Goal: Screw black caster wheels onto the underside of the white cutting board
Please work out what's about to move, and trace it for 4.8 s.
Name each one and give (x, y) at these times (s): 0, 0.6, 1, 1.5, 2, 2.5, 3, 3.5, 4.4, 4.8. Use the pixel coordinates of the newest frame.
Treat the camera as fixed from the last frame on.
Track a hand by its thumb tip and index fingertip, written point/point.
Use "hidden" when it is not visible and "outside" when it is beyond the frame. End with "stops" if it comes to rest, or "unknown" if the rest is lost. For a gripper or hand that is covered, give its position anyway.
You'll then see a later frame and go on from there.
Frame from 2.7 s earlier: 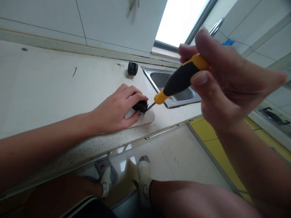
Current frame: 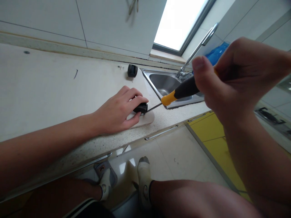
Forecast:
yellow and black screwdriver: (184, 90) (178, 99) (177, 93) (184, 88) (187, 85) (179, 90) (182, 85) (181, 86) (179, 90) (180, 84)
right hand: (195, 64)/(212, 87) (179, 89)/(189, 85) (173, 72)/(179, 75) (169, 95)/(191, 84) (169, 89)/(194, 88) (170, 100)/(174, 84) (169, 92)/(179, 78) (168, 95)/(187, 82) (158, 97)/(186, 85) (158, 85)/(186, 82)

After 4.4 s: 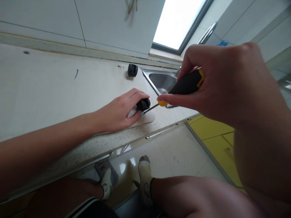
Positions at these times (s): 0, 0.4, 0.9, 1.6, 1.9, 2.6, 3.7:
yellow and black screwdriver: (180, 88) (181, 82) (190, 73) (162, 105) (154, 102) hidden (161, 97)
white cutting board: (56, 98) (56, 98) (56, 98) (56, 98) (56, 98) (56, 98) (35, 96)
black caster wheel: (143, 104) (142, 104) (141, 104) (138, 104) (136, 104) (140, 107) (149, 101)
left hand: (139, 111)/(152, 101) (142, 111)/(150, 99) (142, 108)/(147, 99) (141, 106)/(146, 100) (143, 106)/(146, 97) outside unknown
right hand: (159, 95)/(186, 83) (158, 83)/(187, 80) (174, 71)/(193, 65) (160, 107)/(162, 102) (152, 108)/(156, 104) (152, 104)/(156, 96) (144, 110)/(145, 100)

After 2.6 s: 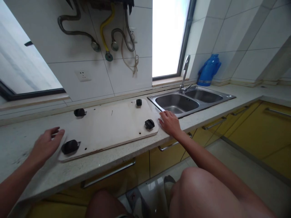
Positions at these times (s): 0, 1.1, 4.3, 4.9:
white cutting board: (111, 127) (101, 126) (100, 130) (102, 126)
black caster wheel: (150, 124) (155, 119) hidden hidden
right hand: (158, 120)/(159, 114) (152, 126)/(151, 118) (132, 105)/(135, 105) (138, 105)/(140, 103)

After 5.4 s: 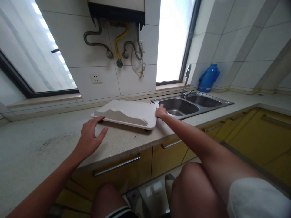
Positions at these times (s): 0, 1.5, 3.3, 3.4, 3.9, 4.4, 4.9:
white cutting board: (128, 113) (126, 118) (145, 109) (146, 109) (147, 108) (147, 106) (147, 105)
left hand: (106, 127)/(105, 117) (120, 135)/(127, 126) (151, 120)/(151, 114) (152, 119)/(152, 114) (154, 120)/(153, 114) (154, 118)/(152, 112) (149, 115)/(151, 111)
right hand: (151, 109)/(154, 109) (169, 121)/(172, 118) unknown

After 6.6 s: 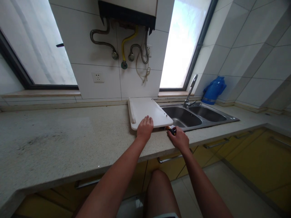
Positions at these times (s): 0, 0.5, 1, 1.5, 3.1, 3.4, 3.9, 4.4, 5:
left hand: (149, 123)/(151, 118) (149, 124)/(151, 118) (148, 124)/(151, 118) (148, 124)/(150, 118) (148, 124)/(150, 118) (148, 124)/(150, 118) (148, 124)/(150, 119) (148, 124)/(150, 119) (140, 127)/(144, 122)

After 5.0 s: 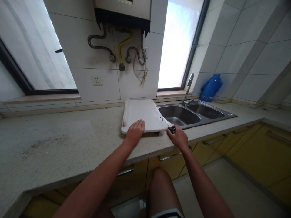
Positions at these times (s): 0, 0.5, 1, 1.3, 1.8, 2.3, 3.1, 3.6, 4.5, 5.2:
white cutting board: (142, 114) (132, 117) (119, 122) (109, 127) (111, 124) (123, 117) (128, 118) (132, 119) (142, 115) (141, 115)
left hand: (140, 127)/(144, 122) (121, 131)/(129, 125) (101, 137)/(109, 130) (84, 142)/(93, 134) (90, 140)/(98, 131) (108, 136)/(117, 124) (119, 133)/(126, 126) (127, 135)/(133, 128) (141, 128)/(143, 122) (140, 127)/(143, 121)

